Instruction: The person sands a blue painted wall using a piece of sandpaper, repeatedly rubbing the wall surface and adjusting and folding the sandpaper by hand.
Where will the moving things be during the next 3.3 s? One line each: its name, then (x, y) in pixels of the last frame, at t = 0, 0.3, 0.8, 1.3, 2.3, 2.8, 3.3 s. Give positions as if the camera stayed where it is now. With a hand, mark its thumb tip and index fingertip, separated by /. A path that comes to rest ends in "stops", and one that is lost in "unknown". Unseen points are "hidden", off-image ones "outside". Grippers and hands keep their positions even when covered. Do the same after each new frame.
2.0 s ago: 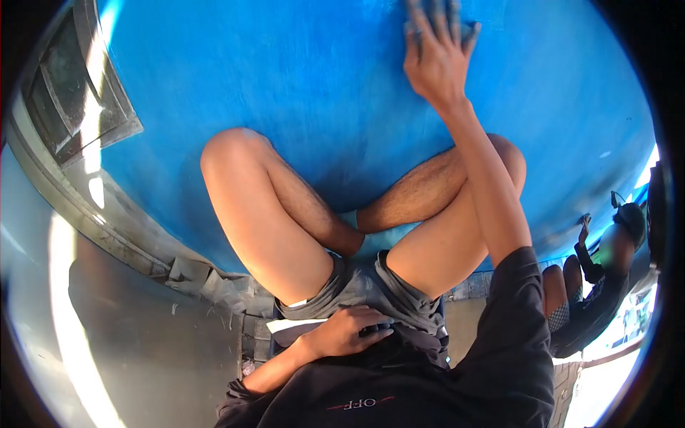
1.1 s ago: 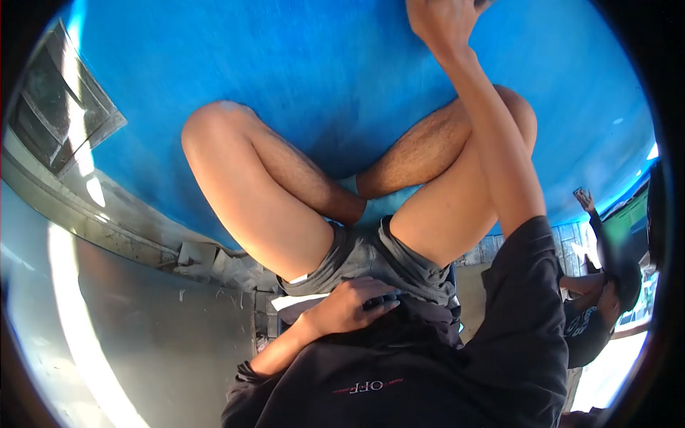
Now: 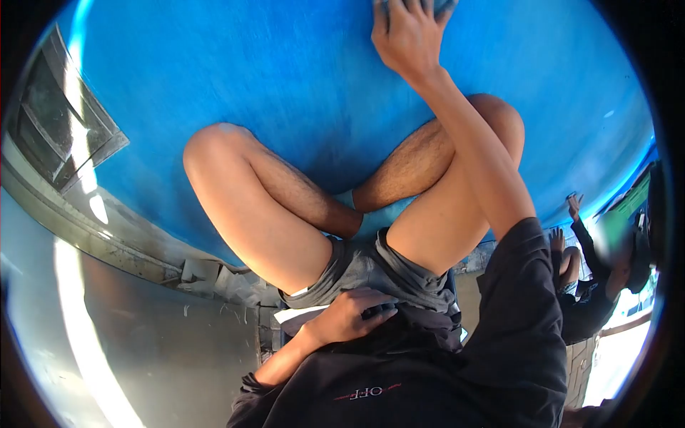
blue-stained sandpaper piece: (423, 5) (408, 7) outside (467, 5) (475, 5) outside (401, 20)
right hand: (368, 5)/outside (361, 14)/outside outside outside outside outside (366, 27)/outside

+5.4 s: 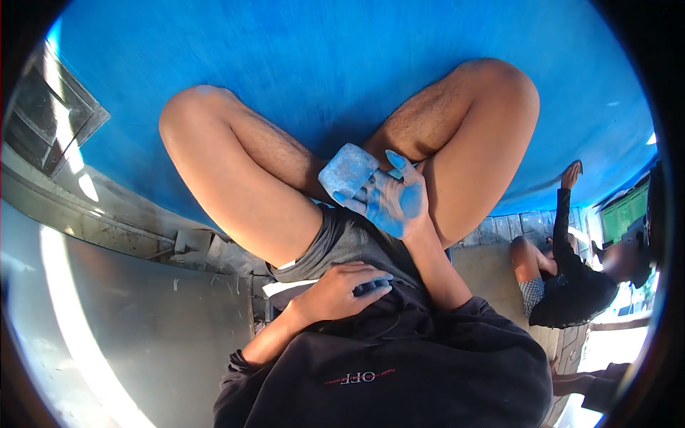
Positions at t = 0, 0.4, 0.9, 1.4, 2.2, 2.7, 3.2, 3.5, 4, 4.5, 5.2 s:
blue-stained sandpaper piece: (348, 172) (350, 167) (395, 129) outside outside outside outside outside outside (568, 2) outside
right hand: (391, 153)/(350, 157) (385, 159)/(352, 156) (383, 134)/(389, 99) (328, 12)/outside outside outside outside outside unknown

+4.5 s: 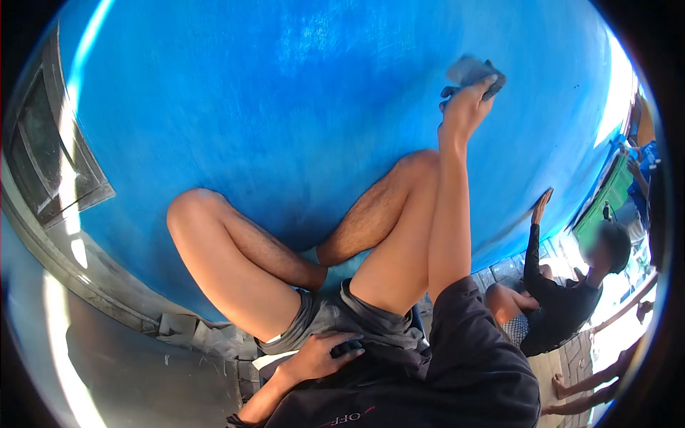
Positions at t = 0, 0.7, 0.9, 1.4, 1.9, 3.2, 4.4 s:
blue-stained sandpaper piece: (474, 77) (408, 84) (393, 66) (386, 71) (374, 84) (401, 76) (450, 55)
right hand: (495, 77)/(487, 64) (402, 77)/(419, 44) (380, 77)/(409, 54) (394, 75)/(393, 69) (386, 90)/(395, 60) (357, 98)/(352, 65) (419, 49)/(444, 23)

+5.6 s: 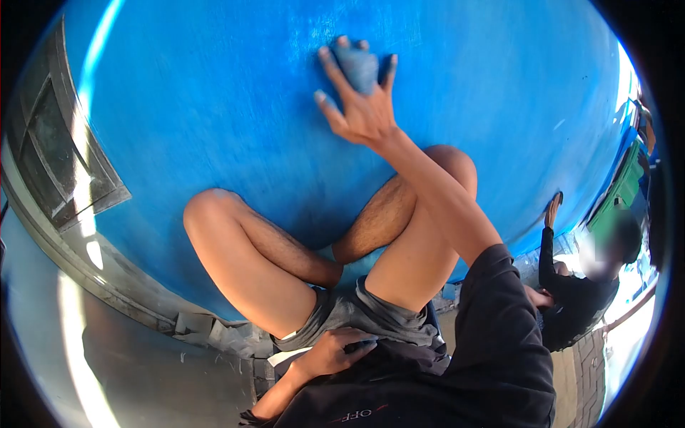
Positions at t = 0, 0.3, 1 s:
blue-stained sandpaper piece: (358, 67) (342, 74) (364, 67)

